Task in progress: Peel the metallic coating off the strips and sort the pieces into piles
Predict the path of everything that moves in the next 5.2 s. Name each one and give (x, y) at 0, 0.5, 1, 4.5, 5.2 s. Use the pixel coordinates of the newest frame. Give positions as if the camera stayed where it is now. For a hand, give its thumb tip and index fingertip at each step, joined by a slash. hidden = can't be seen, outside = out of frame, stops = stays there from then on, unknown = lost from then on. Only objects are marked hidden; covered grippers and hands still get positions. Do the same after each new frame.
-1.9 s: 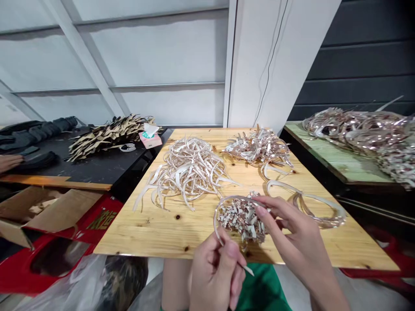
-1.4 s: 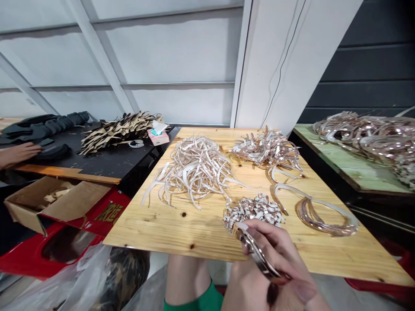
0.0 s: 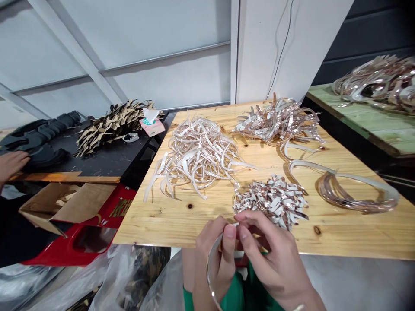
metallic-coated white strip: (209, 275) (210, 271) (187, 222) (225, 244) (227, 232)
peeled metallic coating: hidden hidden hidden (272, 242) (297, 235)
right hand: (240, 229)/(233, 225) (241, 231)/(234, 233) (241, 230)/(241, 245) (289, 224)/(292, 262) (354, 239)/(328, 258)

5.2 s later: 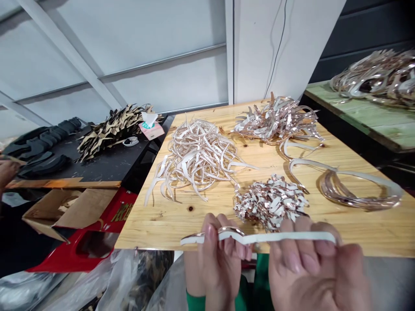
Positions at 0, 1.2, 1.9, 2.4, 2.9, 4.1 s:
metallic-coated white strip: (227, 234) (214, 256) (239, 244) (225, 260) (217, 251) (220, 256)
peeled metallic coating: (298, 236) (256, 238) (273, 229) (254, 237) (259, 236) (286, 234)
left hand: (210, 223)/(223, 248) (229, 230)/(241, 257) (217, 223)/(223, 253) (204, 256)/(229, 274) (245, 239)/(241, 237) (238, 236)/(251, 255)
right hand: (356, 239)/(329, 259) (252, 236)/(251, 259) (284, 218)/(286, 247) (243, 238)/(244, 260) (251, 229)/(251, 253) (291, 214)/(294, 246)

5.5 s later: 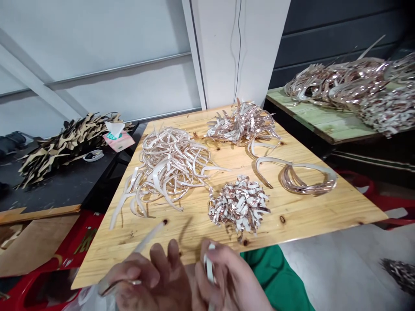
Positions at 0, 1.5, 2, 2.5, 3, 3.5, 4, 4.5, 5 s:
metallic-coated white strip: hidden (289, 164) (221, 150) (166, 293) (212, 274) (164, 292) (166, 287) (173, 288) (180, 290)
left hand: (133, 280)/(142, 274) (199, 203)/(203, 220) (218, 219)/(222, 227) (199, 236)/(208, 259) (201, 234)/(208, 250) (188, 232)/(197, 260) (192, 229)/(199, 256) (194, 228)/(203, 250) (194, 231)/(204, 231)
right hand: (213, 251)/(217, 276) (290, 163)/(290, 166) (287, 162)/(289, 168) (199, 232)/(204, 239) (193, 227)/(200, 238) (194, 226)/(194, 238) (195, 228)/(196, 237) (199, 226)/(201, 233) (197, 225)/(199, 228)

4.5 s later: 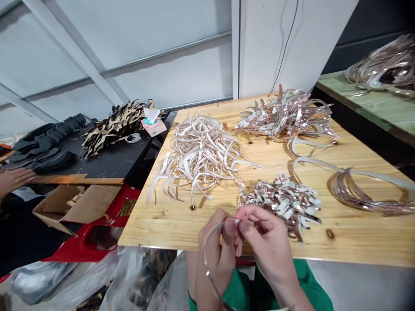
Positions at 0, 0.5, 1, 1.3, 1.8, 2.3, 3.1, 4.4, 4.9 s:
metallic-coated white strip: (207, 271) (216, 276) (234, 279) (224, 281) (214, 277) (192, 194) (212, 237) (221, 237) (245, 240)
peeled metallic coating: hidden hidden hidden hidden hidden hidden (246, 255) (248, 243) (275, 249)
left hand: (230, 219)/(236, 243) (228, 222)/(239, 224) (236, 228)/(245, 228) (234, 227)/(243, 230) (229, 223)/(231, 240) (227, 220)/(221, 245) (224, 238)/(237, 258) unknown
right hand: (234, 218)/(236, 225) (234, 218)/(234, 220) (242, 224)/(247, 236) (245, 233)/(248, 237) (237, 228)/(233, 235) (238, 233)/(237, 250) (253, 256)/(254, 272) (253, 232)/(255, 257) (289, 236)/(288, 260)

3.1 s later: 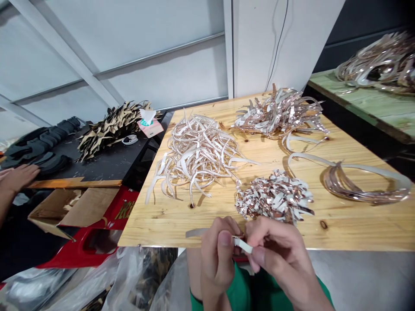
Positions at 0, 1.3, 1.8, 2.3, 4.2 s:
metallic-coated white strip: (211, 232) (219, 231) (242, 232) (225, 227) (211, 237)
peeled metallic coating: (244, 246) (245, 234) (269, 238) (259, 232) (244, 228)
right hand: (250, 247)/(251, 262) (249, 224)/(252, 247) (282, 225)/(282, 248) (267, 215)/(269, 242) (249, 214)/(254, 237)

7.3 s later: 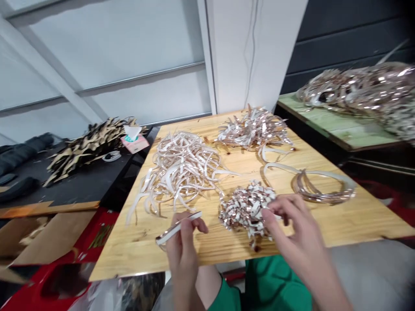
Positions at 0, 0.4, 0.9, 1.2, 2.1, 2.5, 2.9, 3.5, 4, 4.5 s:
metallic-coated white strip: hidden hidden (286, 165) (286, 140) (177, 300) (179, 295) outside outside (136, 305) outside
right hand: (266, 211)/(271, 221) (275, 219)/(292, 210) (300, 166)/(299, 170) (309, 155)/(307, 157) (218, 236)/(212, 240) (214, 230)/(208, 234) (219, 229)/(212, 227) (214, 233)/(212, 241) (212, 229)/(212, 232) (204, 229)/(202, 237)

